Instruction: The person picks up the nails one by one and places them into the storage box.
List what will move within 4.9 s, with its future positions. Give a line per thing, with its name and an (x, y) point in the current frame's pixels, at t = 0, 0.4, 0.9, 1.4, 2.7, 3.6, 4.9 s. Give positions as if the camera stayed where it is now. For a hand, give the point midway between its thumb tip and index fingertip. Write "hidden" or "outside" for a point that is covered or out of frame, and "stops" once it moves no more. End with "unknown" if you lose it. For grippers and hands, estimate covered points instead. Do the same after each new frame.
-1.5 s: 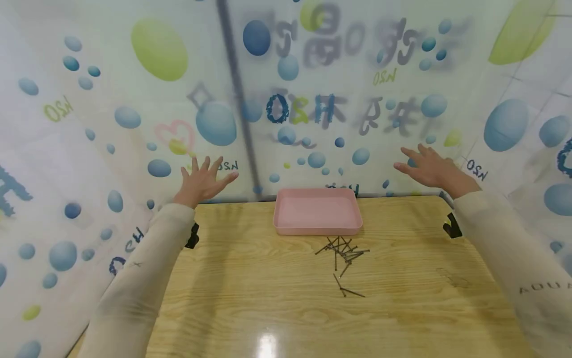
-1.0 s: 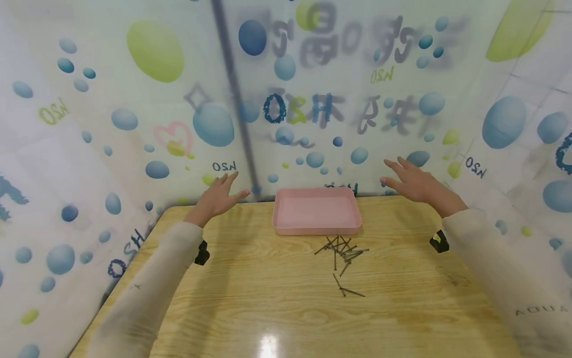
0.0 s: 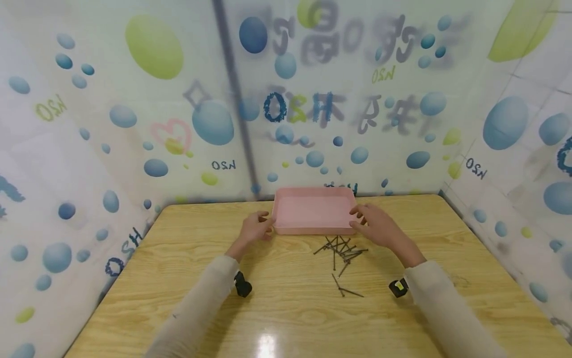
right hand: (346, 219) (345, 236) (343, 246) (344, 249) (351, 245) (348, 229) (342, 219)

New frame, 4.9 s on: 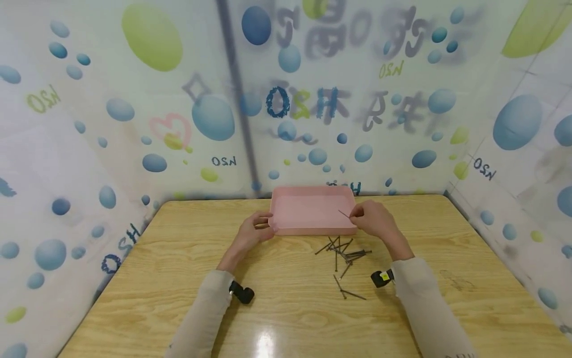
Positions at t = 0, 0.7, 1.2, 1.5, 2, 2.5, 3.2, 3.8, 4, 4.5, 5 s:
dark metal nail: (345, 215) (343, 215) (341, 217) (339, 217) (337, 216) (339, 216) (338, 214) (338, 213) (338, 215) (337, 220) (324, 206)
right hand: (346, 219) (343, 218) (340, 221) (340, 221) (339, 220) (341, 219) (340, 218) (341, 216) (340, 217) (341, 214) (336, 225)

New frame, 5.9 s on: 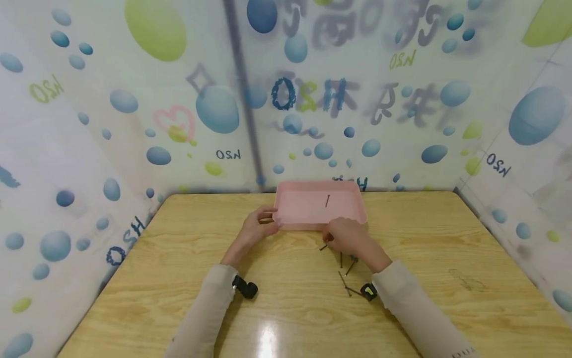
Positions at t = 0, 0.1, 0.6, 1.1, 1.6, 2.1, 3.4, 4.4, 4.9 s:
dark metal nail: (325, 246) (325, 246) (326, 247) (323, 245) (320, 236) (325, 232) (342, 214) stops
right hand: (321, 245) (322, 245) (330, 243) (328, 244) (320, 238) (323, 231) (343, 216) stops

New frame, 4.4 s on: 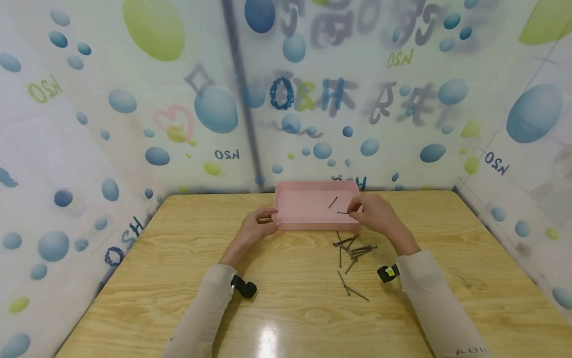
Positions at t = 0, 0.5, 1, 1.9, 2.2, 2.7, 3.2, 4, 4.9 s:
right hand: (345, 214) (346, 214) (347, 214) (346, 214) (347, 213) (347, 213) (346, 214) (339, 231) (339, 242)

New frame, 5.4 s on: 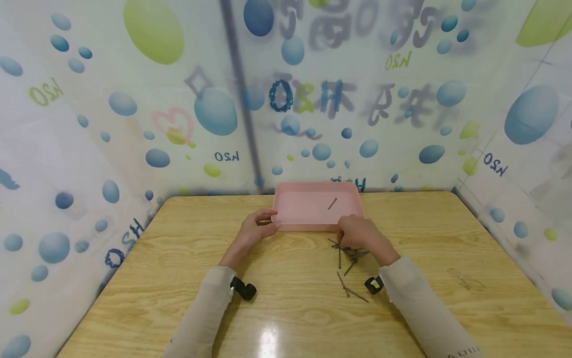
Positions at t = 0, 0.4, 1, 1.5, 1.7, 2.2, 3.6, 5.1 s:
dark metal nail: (333, 242) (334, 242) (333, 239) (334, 232) (335, 228) (337, 220) (340, 216) (342, 214)
right hand: (342, 241) (339, 246) (341, 239) (336, 235) (336, 231) (341, 224) (345, 217) (345, 216)

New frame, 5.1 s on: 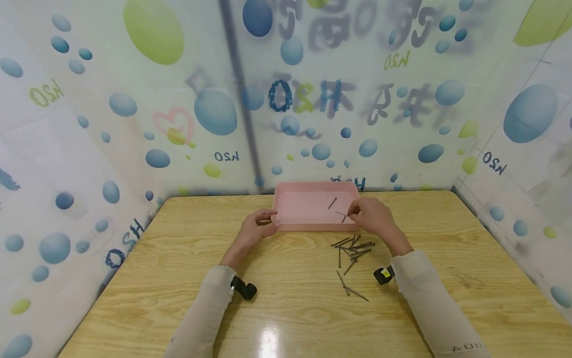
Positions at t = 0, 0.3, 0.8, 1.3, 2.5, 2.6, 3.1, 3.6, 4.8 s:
right hand: (345, 216) (345, 214) (346, 212) (346, 210) (346, 208) (345, 210) (340, 224) (341, 241) (343, 248)

